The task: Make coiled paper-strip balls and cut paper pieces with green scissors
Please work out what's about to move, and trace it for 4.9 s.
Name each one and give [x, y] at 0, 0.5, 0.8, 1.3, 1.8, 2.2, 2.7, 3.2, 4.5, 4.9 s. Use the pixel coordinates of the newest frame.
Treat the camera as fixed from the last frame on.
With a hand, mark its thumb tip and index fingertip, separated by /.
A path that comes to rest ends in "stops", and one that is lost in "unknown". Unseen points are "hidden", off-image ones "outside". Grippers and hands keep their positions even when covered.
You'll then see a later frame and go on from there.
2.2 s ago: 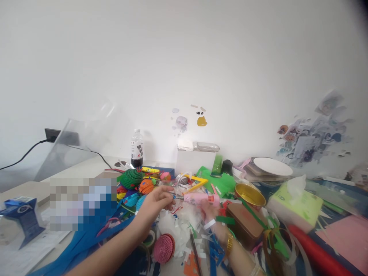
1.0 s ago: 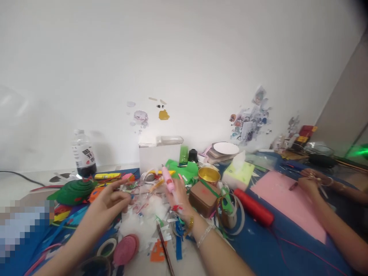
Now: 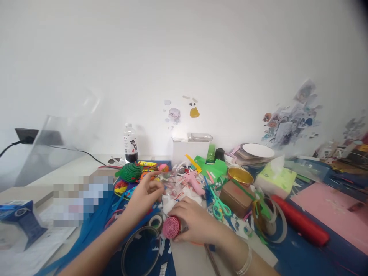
pink striped coiled paper ball: [171, 227] [183, 201] [179, 215] [177, 218] stops
left hand: [165, 187]/[163, 173] [167, 188]/[167, 174] [171, 197]/[174, 183] [174, 201]/[178, 185] [175, 203]/[180, 187] [174, 204]/[180, 187] [174, 202]/[170, 212] [172, 203]/[170, 210] [169, 207]/[171, 215] [174, 204]/[173, 211]
right hand: [172, 250]/[165, 219] [188, 200]/[178, 205] [182, 215]/[175, 218] [181, 220]/[172, 220] [180, 223]/[172, 221] [181, 223]/[172, 220] [179, 226]/[173, 221] stops

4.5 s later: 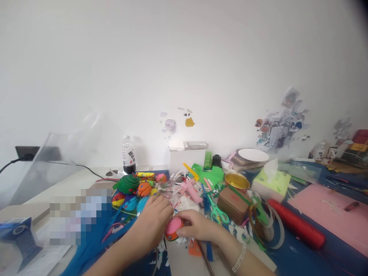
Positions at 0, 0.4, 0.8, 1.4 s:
pink striped coiled paper ball: [174, 228] [174, 229] [174, 230] [177, 213]
left hand: [167, 216]/[168, 225] [171, 214]/[170, 221] [170, 214]/[169, 223] [174, 224]/[175, 198]
right hand: [176, 236]/[172, 229] [176, 236]/[171, 230] [176, 238]/[172, 231] [180, 214]/[174, 217]

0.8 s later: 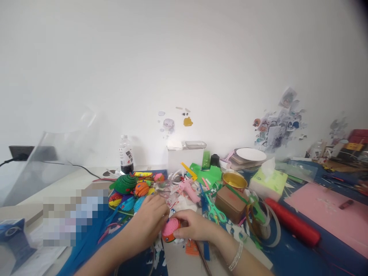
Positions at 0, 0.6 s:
pink striped coiled paper ball: [171, 230] [174, 213]
left hand: [167, 214]/[166, 223] [170, 224]/[172, 197]
right hand: [173, 238]/[169, 231] [177, 214]/[171, 217]

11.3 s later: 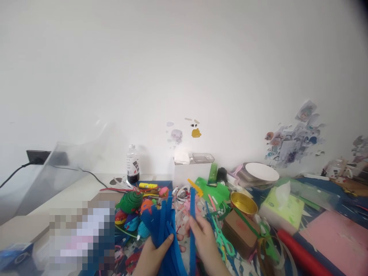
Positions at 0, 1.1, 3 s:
bundle of blue paper strips: [166, 236] [166, 236] [181, 241]
left hand: [177, 231]/[176, 233] [181, 235]/[178, 242] unknown
right hand: [190, 214]/[188, 229] [176, 232]/[180, 235] [232, 199]/[229, 209]

